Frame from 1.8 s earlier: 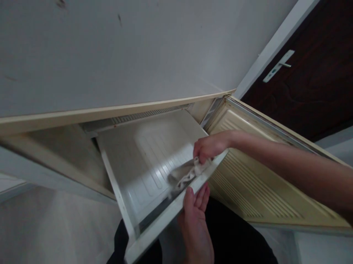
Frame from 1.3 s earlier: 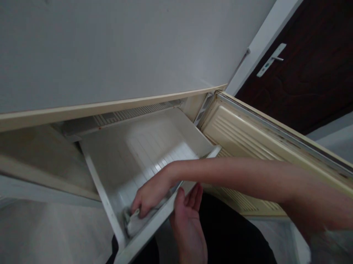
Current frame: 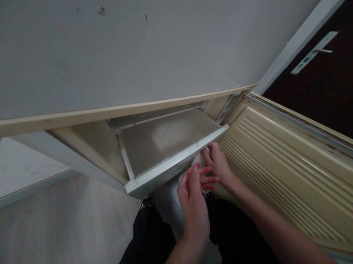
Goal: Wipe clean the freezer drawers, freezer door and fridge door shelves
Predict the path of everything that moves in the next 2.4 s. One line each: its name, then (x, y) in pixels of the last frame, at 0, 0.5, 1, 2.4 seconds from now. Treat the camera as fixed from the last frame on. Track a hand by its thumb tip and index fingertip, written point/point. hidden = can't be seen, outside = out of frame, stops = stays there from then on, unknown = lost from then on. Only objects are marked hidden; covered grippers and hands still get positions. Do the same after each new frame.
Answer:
white cleaning cloth: (199, 161) (184, 147) hidden (206, 201)
translucent plastic freezer drawer: (168, 147) (161, 137) stops
translucent plastic freezer drawer: hidden (157, 156) (157, 156) (178, 173)
left hand: (195, 165)/(201, 165) (197, 167)/(204, 171) (193, 170)/(198, 173) (190, 191)/(194, 193)
right hand: (204, 148)/(203, 147) (187, 129)/(185, 127) unknown

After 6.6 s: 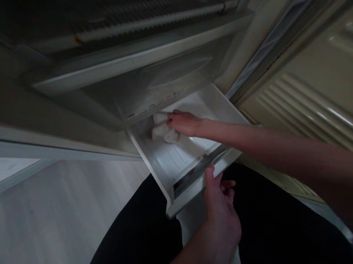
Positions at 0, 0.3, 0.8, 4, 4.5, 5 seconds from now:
white cleaning cloth: (163, 128) (158, 119) (177, 141) (193, 101) (194, 112) (195, 127)
right hand: (174, 129)/(173, 132) (166, 120)/(162, 116) (190, 137)/(188, 138) (194, 93)/(188, 95) unknown

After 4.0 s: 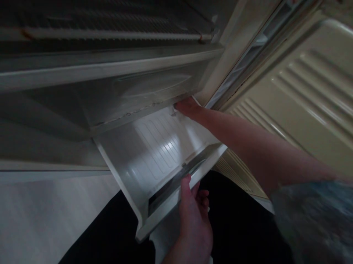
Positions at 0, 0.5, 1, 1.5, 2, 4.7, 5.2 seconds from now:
white cleaning cloth: (174, 111) (174, 122) (175, 137) (175, 159) (255, 162) (254, 139) (252, 140)
translucent plastic freezer drawer: (163, 154) (163, 154) (164, 154) (162, 153) (157, 144) (155, 121) (155, 121)
left hand: (188, 176)/(192, 175) (189, 174)/(193, 174) (190, 174)/(193, 172) (189, 175)/(193, 173) (178, 147)/(185, 144) unknown

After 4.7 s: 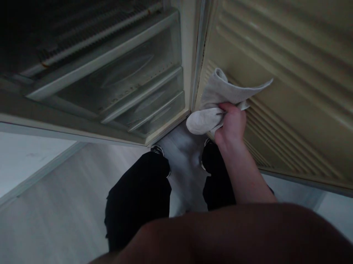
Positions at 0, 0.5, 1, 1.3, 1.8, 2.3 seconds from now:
right hand: (221, 103)/(223, 100) (217, 103)/(218, 101) (223, 102)/(225, 99) (226, 98)/(230, 94) (222, 96)/(228, 89) (229, 97)/(231, 94)

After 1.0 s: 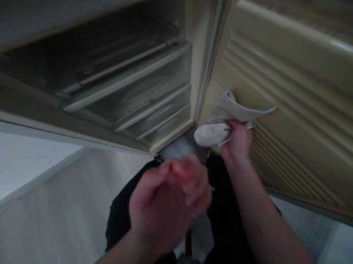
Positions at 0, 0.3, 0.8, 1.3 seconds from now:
right hand: (229, 119)/(231, 117) (231, 116)/(235, 112) (228, 114)/(233, 108) (234, 115)/(236, 112)

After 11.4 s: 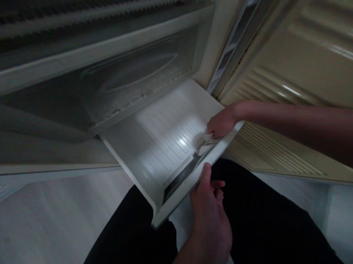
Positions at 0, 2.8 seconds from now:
white cleaning cloth: (205, 142) (189, 170)
right hand: (214, 137)/(217, 138) (193, 144)/(186, 134)

